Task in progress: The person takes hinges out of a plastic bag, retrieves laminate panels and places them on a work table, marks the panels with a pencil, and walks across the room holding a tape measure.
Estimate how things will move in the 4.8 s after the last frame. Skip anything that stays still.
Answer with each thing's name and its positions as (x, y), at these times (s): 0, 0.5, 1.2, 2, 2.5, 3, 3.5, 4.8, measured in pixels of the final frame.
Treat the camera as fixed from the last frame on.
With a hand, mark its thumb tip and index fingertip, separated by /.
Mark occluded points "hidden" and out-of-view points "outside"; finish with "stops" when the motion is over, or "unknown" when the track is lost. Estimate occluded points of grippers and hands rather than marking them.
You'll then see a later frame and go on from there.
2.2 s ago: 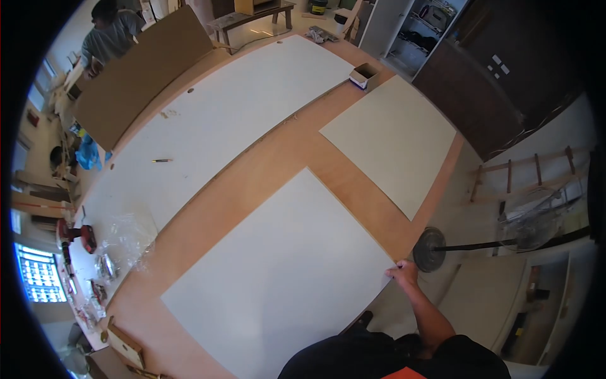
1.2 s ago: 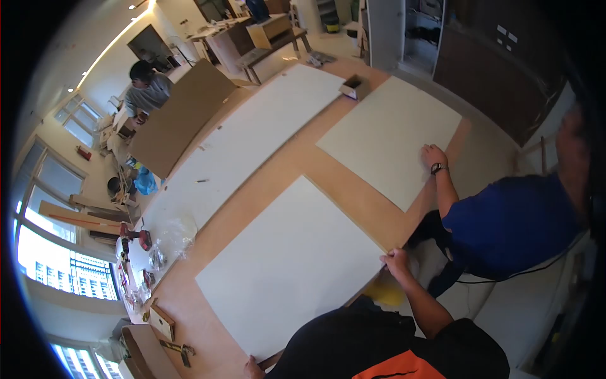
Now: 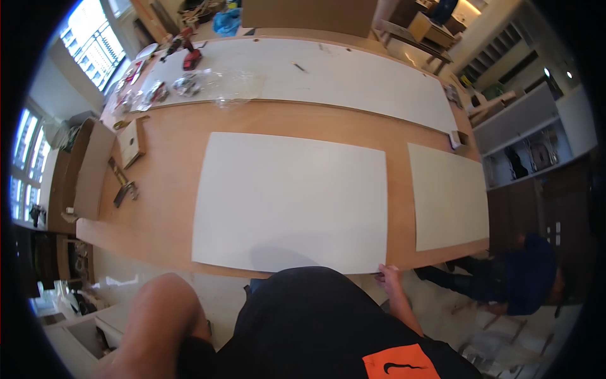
yellow pencil: hidden (231, 234) (207, 160) (202, 137) (196, 169) (183, 261) (191, 253) (405, 192)

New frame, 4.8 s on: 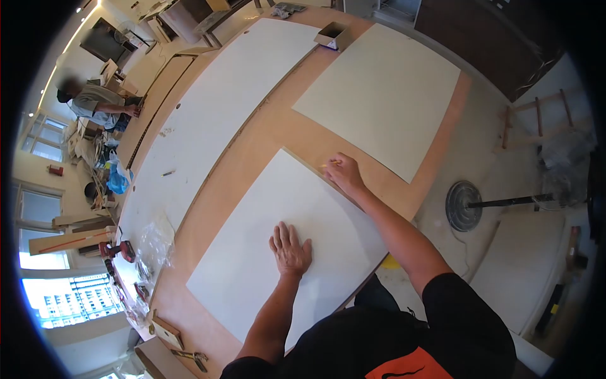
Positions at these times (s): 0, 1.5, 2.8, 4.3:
yellow pencil: (329, 164) (404, 233) (342, 187) (397, 248)
left hand: (308, 242)/(291, 227) (308, 241)/(292, 226) (292, 297)/(274, 284) unknown
right hand: (328, 164)/(327, 167) (407, 236)/(407, 237) (342, 188)/(344, 189) (395, 254)/(398, 246)

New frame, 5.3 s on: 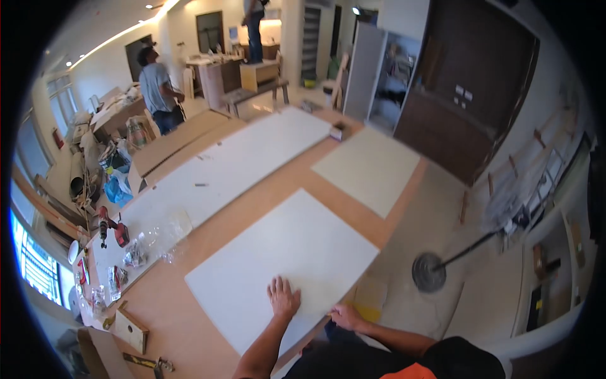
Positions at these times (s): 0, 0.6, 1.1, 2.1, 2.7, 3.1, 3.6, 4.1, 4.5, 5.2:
yellow pencil: (332, 312) (328, 315) (333, 319) (351, 293) (316, 326) (253, 378) (264, 371) (324, 322) (285, 357) (319, 322)
left hand: (299, 292)/(288, 281) (331, 317)/(327, 314) (339, 318)/(335, 317) (357, 296)/(354, 291) (319, 324)/(320, 326) (254, 378)/(254, 377) (270, 367)/(268, 369) (331, 324)/(329, 324) (288, 353)/(286, 352) (324, 322)/(317, 317)
right hand: (331, 313)/(331, 313) (329, 311)/(329, 311) (332, 284)/(333, 273) stops

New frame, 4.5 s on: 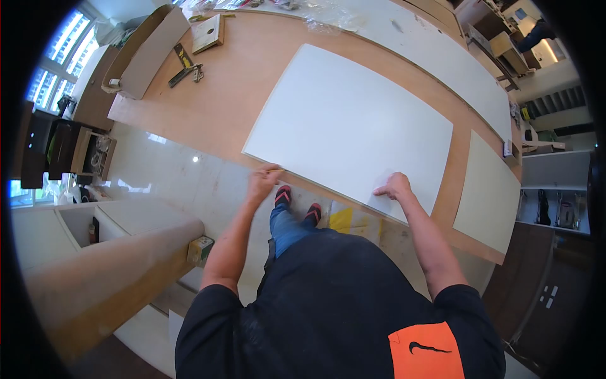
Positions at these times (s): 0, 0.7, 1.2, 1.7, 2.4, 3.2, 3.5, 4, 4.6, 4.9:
yellow pencil: (275, 171) (336, 188) (329, 122) (393, 72) (450, 115) (392, 74) (325, 44) (302, 38) (292, 52) (272, 88)
left hand: (281, 172)/(281, 170) (339, 194)/(341, 185) (330, 123)/(331, 125) (395, 71)/(392, 76) (449, 114)/(451, 117) (391, 71)/(392, 75) (325, 40)/(325, 44) (301, 37)/(303, 39) (291, 52)/(293, 52) (270, 92)/(273, 86)
right hand: (373, 194)/(388, 191) (377, 192)/(389, 187) (399, 145)/(419, 152) (397, 143)/(419, 149) (396, 144)/(418, 148) (394, 144)/(417, 145) (394, 143)/(415, 143) (394, 144)/(415, 143) (393, 147)/(415, 147) (394, 144)/(417, 149)

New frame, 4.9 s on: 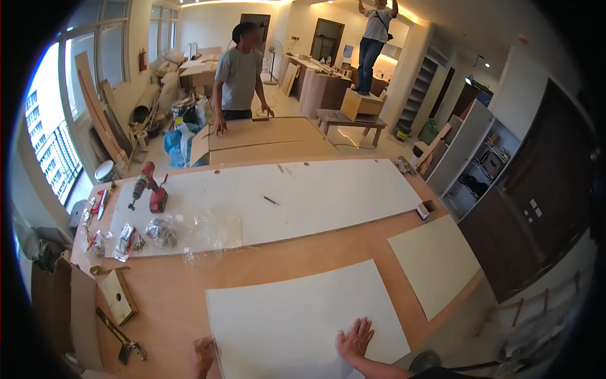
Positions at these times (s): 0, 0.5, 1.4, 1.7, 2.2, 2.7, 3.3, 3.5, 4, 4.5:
yellow pencil: (210, 342) hidden hidden hidden hidden outside (206, 363) stops
left hand: (211, 346)/(209, 340) outside outside outside outside outside (203, 364)/(204, 363) (207, 361)/(208, 360) stops
right hand: (341, 333)/(361, 320) (343, 334)/(363, 321) (386, 338)/(399, 325) (387, 335)/(400, 324) (386, 333)/(399, 322) (352, 347)/(360, 329) (240, 359)/(239, 338) stops

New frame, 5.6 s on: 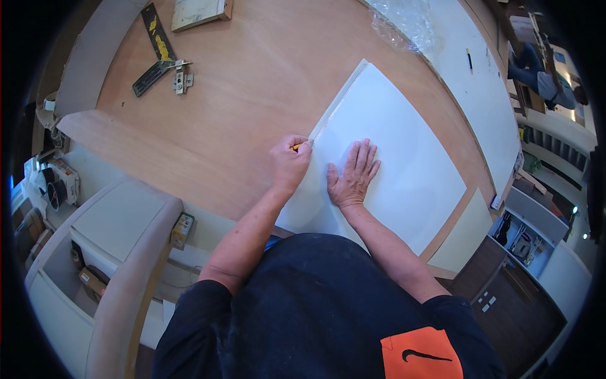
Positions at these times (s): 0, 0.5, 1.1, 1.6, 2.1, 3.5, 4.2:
yellow pencil: (300, 145) (299, 146) (298, 146) (296, 144) (295, 142) (347, 261) (350, 260)
left hand: (304, 143)/(304, 142) (307, 143)/(307, 145) (305, 144)/(307, 145) (302, 142)/(304, 143) (302, 139)/(303, 139) (345, 262)/(347, 266) (349, 260)/(349, 263)

